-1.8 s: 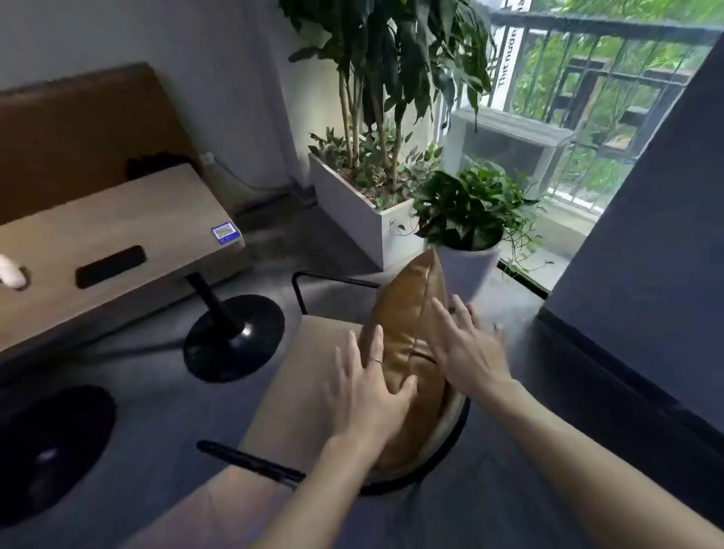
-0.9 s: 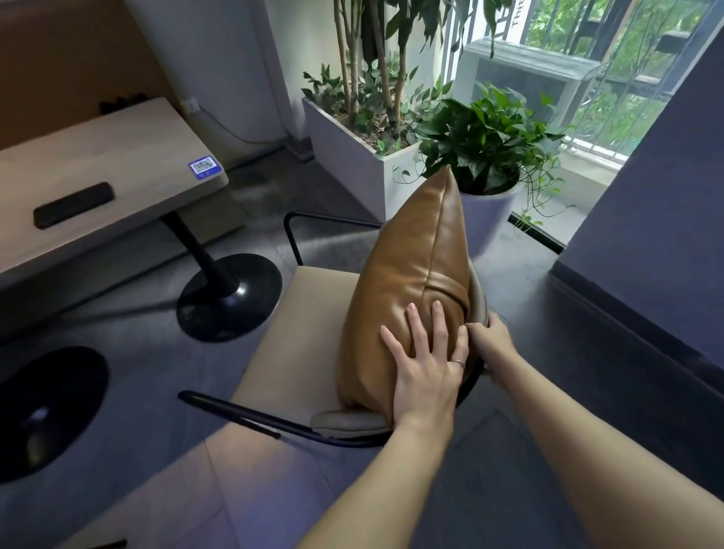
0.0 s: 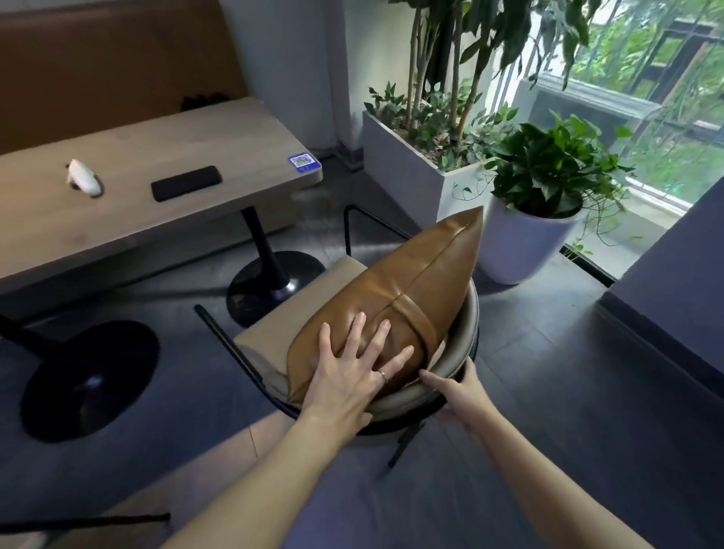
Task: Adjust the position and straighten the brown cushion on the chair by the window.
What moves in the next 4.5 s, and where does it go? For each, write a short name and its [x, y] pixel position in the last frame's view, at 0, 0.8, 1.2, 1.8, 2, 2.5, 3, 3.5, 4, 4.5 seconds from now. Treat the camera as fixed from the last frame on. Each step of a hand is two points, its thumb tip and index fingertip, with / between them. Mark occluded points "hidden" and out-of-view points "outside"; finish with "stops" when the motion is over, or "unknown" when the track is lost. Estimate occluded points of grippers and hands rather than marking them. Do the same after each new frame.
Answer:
brown leather cushion: [390, 308] [312, 285] [306, 280] [288, 279] [286, 275] [284, 268] [276, 276] [263, 281] [257, 287] [241, 288]
beige chair with black metal frame: [345, 345] [312, 325] [312, 325] [306, 327] [303, 321] [300, 321] [292, 326] [289, 331] [279, 339] [268, 344]
left hand: [373, 410]/[409, 340] [314, 365]/[313, 306] [333, 358]/[319, 284] [321, 359]/[302, 281] [319, 336]/[302, 267] [350, 307]/[326, 251] [361, 302]/[346, 231] [352, 316]/[337, 239] [364, 302]/[349, 229] [349, 305]/[336, 230]
right hand: [419, 373]/[445, 356] [328, 346]/[381, 339] [345, 332]/[393, 312] [363, 302]/[384, 294] [362, 284]/[388, 272] [361, 283]/[389, 272] [369, 268]/[393, 265] [364, 273]/[381, 264] [363, 275]/[373, 262] [346, 278]/[364, 266]

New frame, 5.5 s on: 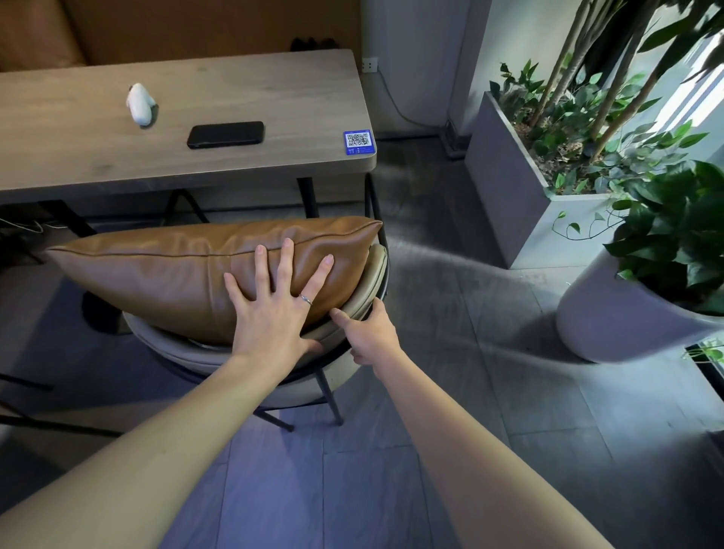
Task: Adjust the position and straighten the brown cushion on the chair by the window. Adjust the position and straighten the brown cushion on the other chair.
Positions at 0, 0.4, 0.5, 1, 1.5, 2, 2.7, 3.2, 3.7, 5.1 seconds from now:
brown leather cushion: [221, 277] [236, 273] [124, 287] stops
beige chair with black metal frame: [262, 328] [280, 327] [295, 313] stops
left hand: [326, 341]/[323, 253] [306, 318]/[301, 257] [271, 310]/[260, 261] unknown
right hand: [329, 308]/[371, 298] [321, 326]/[335, 319] [290, 322]/[307, 316] outside unknown

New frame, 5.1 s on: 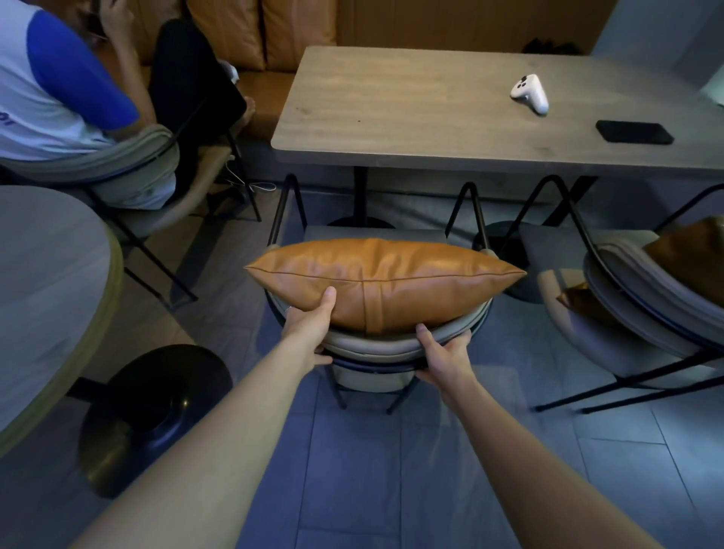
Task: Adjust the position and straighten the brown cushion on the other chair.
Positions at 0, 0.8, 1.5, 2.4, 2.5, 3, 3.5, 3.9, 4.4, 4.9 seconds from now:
brown leather cushion: [382, 283] [378, 274] [371, 276] [371, 277] [371, 278] [366, 276] [360, 274] [355, 268] [356, 266] [360, 263]
beige chair with black metal frame: [379, 323] [367, 313] [362, 311] [360, 313] [359, 315] [357, 313] [349, 310] [341, 304] [336, 296] [336, 296]
left hand: [334, 284]/[311, 307] [330, 277]/[279, 295] [313, 282]/[289, 290] [310, 281]/[287, 291] [309, 282]/[286, 291] [307, 284]/[284, 293] [272, 255]/[269, 270] [270, 255]/[275, 276] [273, 258]/[275, 277] [274, 252]/[274, 270]
right hand: [415, 317]/[464, 325] [389, 336]/[398, 346] [329, 340]/[345, 334] [330, 337]/[345, 349] [331, 337]/[350, 353] [326, 337]/[326, 326] [298, 322]/[297, 314] [277, 314]/[287, 307] [279, 320]/[272, 250] [283, 315]/[275, 246]

